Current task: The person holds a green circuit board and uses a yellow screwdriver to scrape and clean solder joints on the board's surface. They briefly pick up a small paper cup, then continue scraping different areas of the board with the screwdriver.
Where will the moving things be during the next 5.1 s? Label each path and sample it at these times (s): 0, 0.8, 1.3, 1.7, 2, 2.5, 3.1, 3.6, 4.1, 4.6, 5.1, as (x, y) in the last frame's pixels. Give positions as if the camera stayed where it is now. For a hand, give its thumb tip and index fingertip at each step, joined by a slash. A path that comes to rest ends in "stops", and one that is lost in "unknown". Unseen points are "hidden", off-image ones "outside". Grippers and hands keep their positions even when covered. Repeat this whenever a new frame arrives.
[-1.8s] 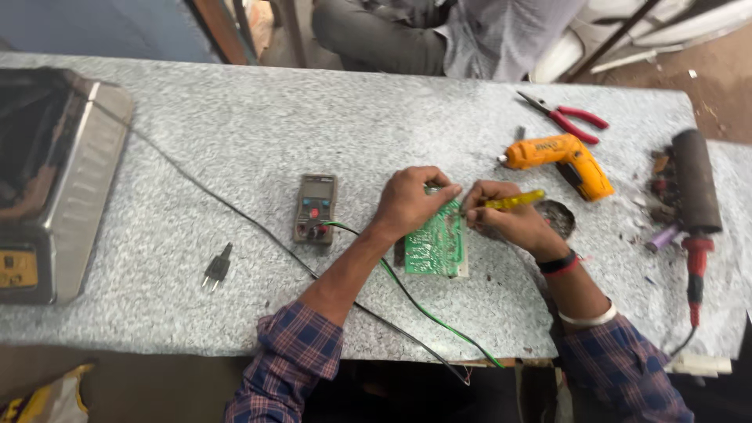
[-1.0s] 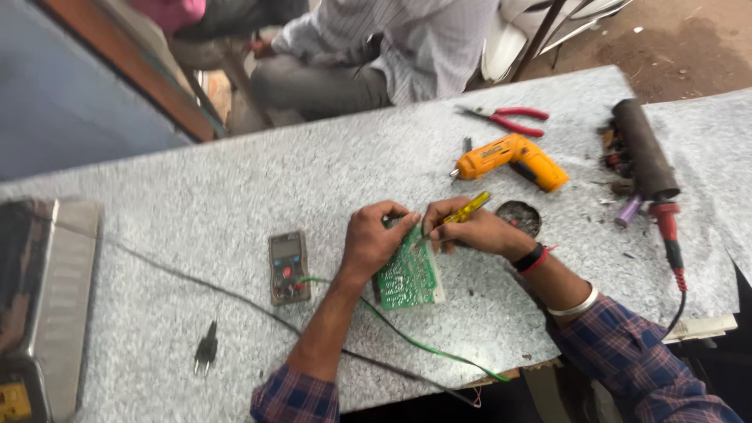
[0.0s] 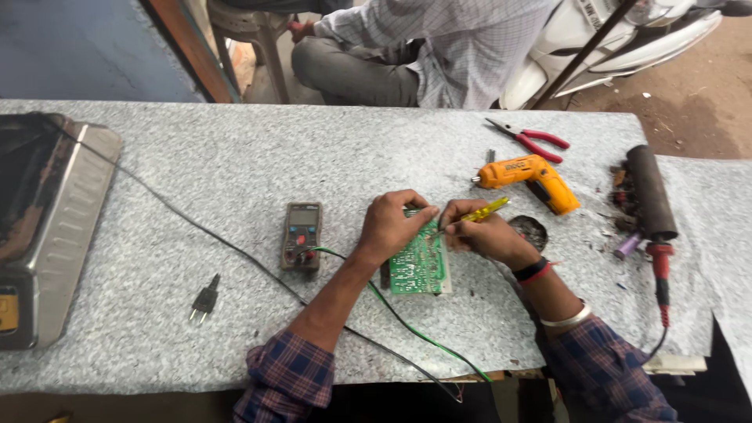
yellow screwdriver: (472, 216) (474, 209) (476, 196) (476, 213) (471, 225) (474, 233) (472, 235) (470, 236) (469, 241) (469, 230) (468, 230)
green circuit board: (417, 254) (402, 252) (400, 252) (399, 254) (402, 253) (397, 248) stops
left hand: (435, 211)/(424, 208) (424, 210)/(415, 208) (422, 209)/(414, 208) (422, 210)/(410, 206) (422, 208)/(410, 208) (418, 204)/(405, 206) stops
right hand: (449, 230)/(446, 231) (449, 210)/(441, 194) (478, 184)/(454, 185) (455, 210)/(445, 215) (444, 232)/(444, 229) (446, 245)/(438, 242) (442, 251)/(437, 250) (444, 255)/(436, 255) (441, 261)/(436, 260) (438, 243)/(434, 244) (439, 246)/(436, 249)

